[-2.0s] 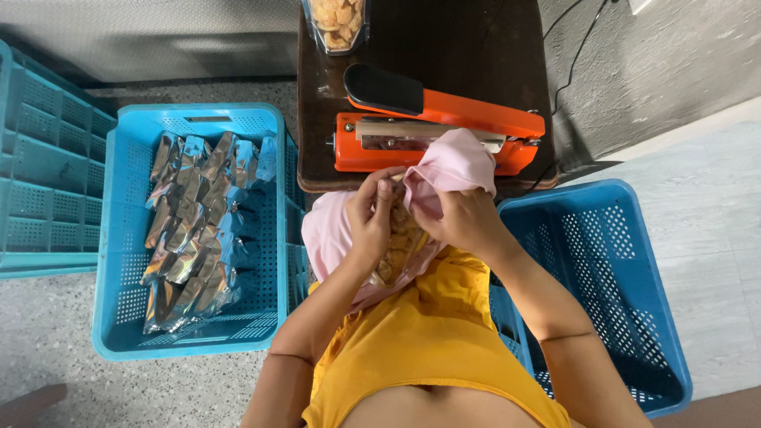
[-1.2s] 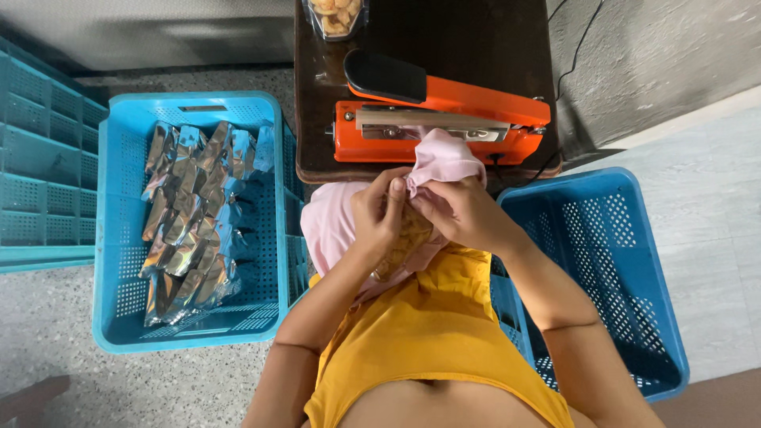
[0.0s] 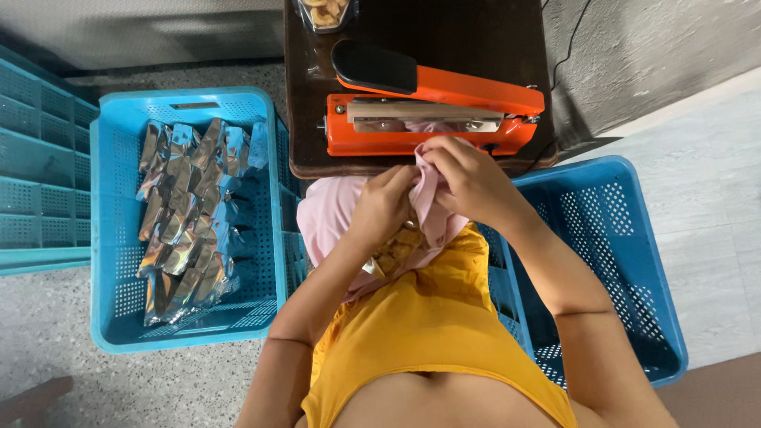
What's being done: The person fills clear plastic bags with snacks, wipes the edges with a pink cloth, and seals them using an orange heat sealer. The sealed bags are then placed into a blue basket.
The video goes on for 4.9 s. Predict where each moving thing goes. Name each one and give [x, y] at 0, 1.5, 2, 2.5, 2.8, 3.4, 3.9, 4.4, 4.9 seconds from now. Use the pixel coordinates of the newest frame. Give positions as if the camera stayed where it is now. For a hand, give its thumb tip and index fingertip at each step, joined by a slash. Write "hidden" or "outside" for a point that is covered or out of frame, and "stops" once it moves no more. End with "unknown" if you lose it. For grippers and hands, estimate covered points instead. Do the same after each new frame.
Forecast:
pink cloth: [430, 204] [406, 223] [388, 214] [372, 213] [409, 209] [476, 214] [442, 220] [438, 213] [423, 226]
clear and silver snack bag: [398, 240] [328, 185] [333, 151] [315, 149] [195, 33] outside [315, 23] stops
clear and silver snack bag: [258, 146] [258, 146] [258, 146] [258, 146] [258, 146] [258, 146] [258, 146] [237, 142] [216, 162]
left hand: [406, 186]/[417, 173] [300, 110]/[314, 108] [281, 179]/[314, 128] [274, 198]/[267, 130] [176, 74]/[154, 24] outside [226, 17]/outside [271, 151]/[228, 144] [237, 152]/[239, 161]
right hand: [429, 184]/[427, 156] [372, 241]/[377, 210] [382, 253]/[377, 209] [352, 210]/[375, 149] [493, 176]/[508, 138] [602, 244]/[667, 207] [564, 206]/[610, 219] [546, 190]/[553, 166] [485, 215]/[495, 176]

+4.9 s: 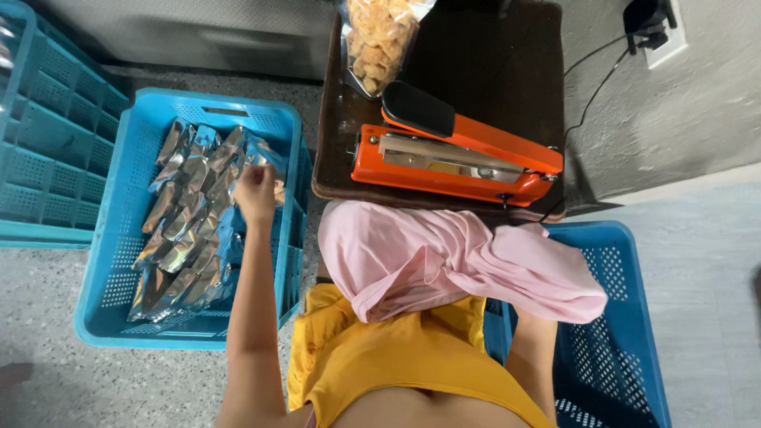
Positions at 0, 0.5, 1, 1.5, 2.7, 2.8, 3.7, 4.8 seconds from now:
pink cloth: [452, 259] [456, 260] [470, 257] [445, 252] [457, 259] [456, 260] [457, 264] [472, 264]
clear and silver snack bag: [266, 172] [378, 260] [429, 269] [412, 269] [422, 277] [422, 278] [425, 282] [451, 250]
left hand: [270, 164]/[269, 173] [465, 274]/[460, 261] [441, 217]/[436, 215] [437, 226]/[439, 213] [438, 220]/[446, 200] [440, 220]/[450, 201] [432, 233]/[443, 215] [430, 205]/[415, 182]
right hand: [512, 256]/[525, 222] [438, 267]/[441, 232] [481, 243]/[482, 224] [447, 249]/[454, 225] [456, 236]/[443, 218] [453, 242]/[442, 220] [455, 237]/[456, 214] [495, 224]/[489, 215]

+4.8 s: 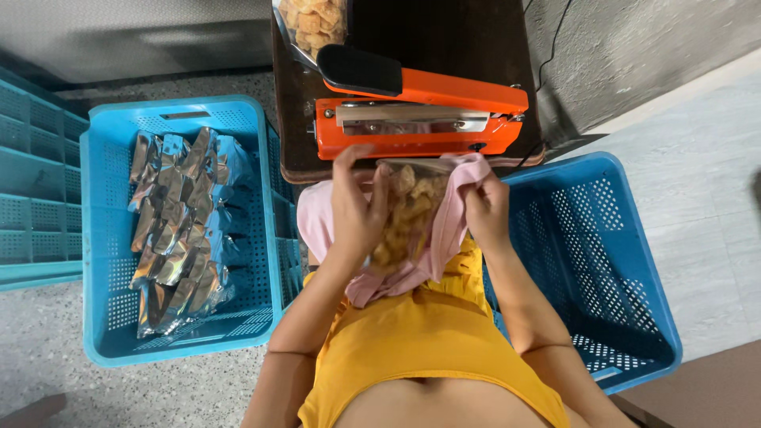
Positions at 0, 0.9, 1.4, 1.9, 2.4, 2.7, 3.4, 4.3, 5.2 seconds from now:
pink cloth: [446, 226] [415, 227] [401, 248] [393, 207] [392, 220] [383, 221] [382, 223] [396, 220] [433, 233]
clear and silver snack bag: [407, 214] [363, 180] [394, 137] [371, 183] [322, 162] [215, 10] [304, 40] [314, 42] [314, 42]
clear and silver snack bag: [232, 160] [232, 160] [232, 160] [232, 160] [232, 160] [232, 160] [232, 160] [215, 155] [257, 226]
left hand: [384, 171]/[365, 150] [385, 218]/[379, 181] [324, 166]/[315, 131] [357, 201]/[351, 171] [280, 209]/[274, 148] [166, 16]/outside [252, 14]/outside [238, 164]/[186, 161] [256, 231]/[261, 233]
right hand: [463, 181]/[456, 172] [390, 243]/[425, 173] [421, 246]/[436, 203] [367, 242]/[385, 188] [368, 232]/[393, 185] [445, 207]/[449, 190] [469, 214]/[454, 189] [501, 197]/[483, 166] [449, 202]/[462, 173]

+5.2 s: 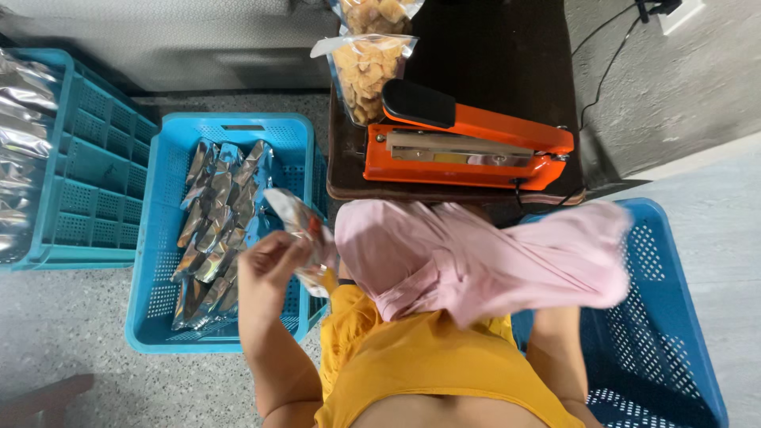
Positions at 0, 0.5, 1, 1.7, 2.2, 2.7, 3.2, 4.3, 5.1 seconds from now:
pink cloth: [470, 262] [487, 276] [508, 277] [487, 272] [477, 242] [533, 255] [480, 260] [494, 262] [492, 266]
clear and silver snack bag: [303, 241] [460, 246] [462, 260] [445, 248] [434, 262] [456, 255] [438, 274] [445, 267] [439, 271]
left hand: [305, 246]/[309, 248] [490, 242]/[484, 226] [481, 238]/[450, 190] [486, 214]/[473, 197] [469, 211]/[471, 191] [479, 217]/[481, 196] [478, 212]/[479, 200] [480, 207]/[487, 198] [453, 216]/[465, 202]
right hand: [488, 233]/[501, 207] [497, 266]/[507, 243] [518, 251]/[526, 223] [510, 239]/[506, 222] [495, 238]/[492, 215] [516, 227]/[514, 212] [491, 250]/[503, 222] [509, 236]/[519, 222] [500, 223]/[498, 211]

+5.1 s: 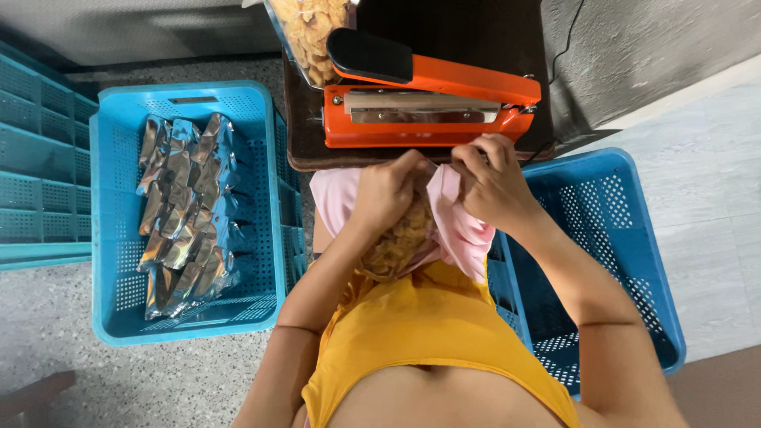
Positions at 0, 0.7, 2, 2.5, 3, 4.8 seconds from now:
pink cloth: [452, 224] [467, 206] [429, 231] [402, 231] [428, 219] [388, 177]
clear and silver snack bag: [400, 232] [429, 183] [397, 124] [389, 172] [375, 164] outside
left hand: [410, 173]/[421, 157] [417, 170]/[393, 156] [335, 131]/[325, 109] [394, 201]/[372, 144] [357, 208]/[354, 148] [239, 114]/[243, 105]
right hand: [459, 179]/[456, 165] [471, 163]/[465, 173] [424, 228]/[442, 182] [386, 228]/[404, 171] [402, 248]/[424, 185] outside

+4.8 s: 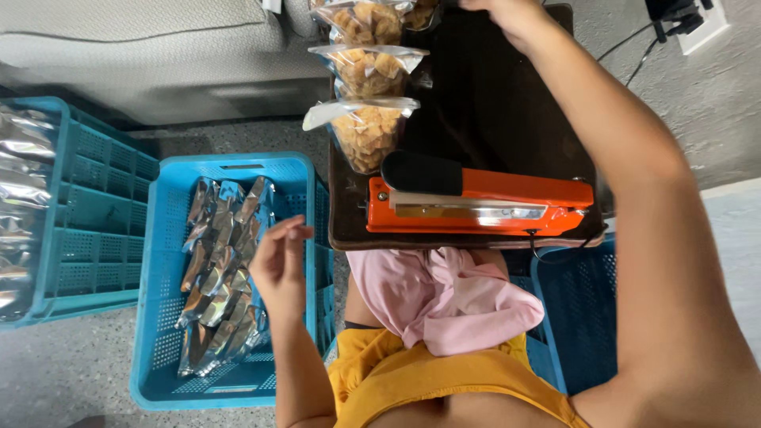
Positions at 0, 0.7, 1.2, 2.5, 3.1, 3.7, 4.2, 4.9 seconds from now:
pink cloth: [440, 297] [442, 316] [442, 328] [476, 332] [512, 337] [463, 331] [465, 318] [463, 314]
clear and silver snack bag: [269, 267] [269, 267] [257, 272] [430, 388] [449, 377] [435, 391] [435, 375] [432, 362]
left hand: [297, 233]/[301, 222] [284, 225]/[230, 226] [257, 253]/[238, 252] [457, 303]/[462, 273] [443, 292]/[435, 285] [439, 296]/[448, 280] [437, 285]/[449, 275] [435, 278]/[441, 272]
right hand: outside [504, 322]/[507, 311] [538, 331]/[532, 319] [485, 320]/[483, 312] [499, 308]/[503, 286] [468, 303]/[463, 285] [486, 295]/[470, 282] [485, 297]/[476, 279]

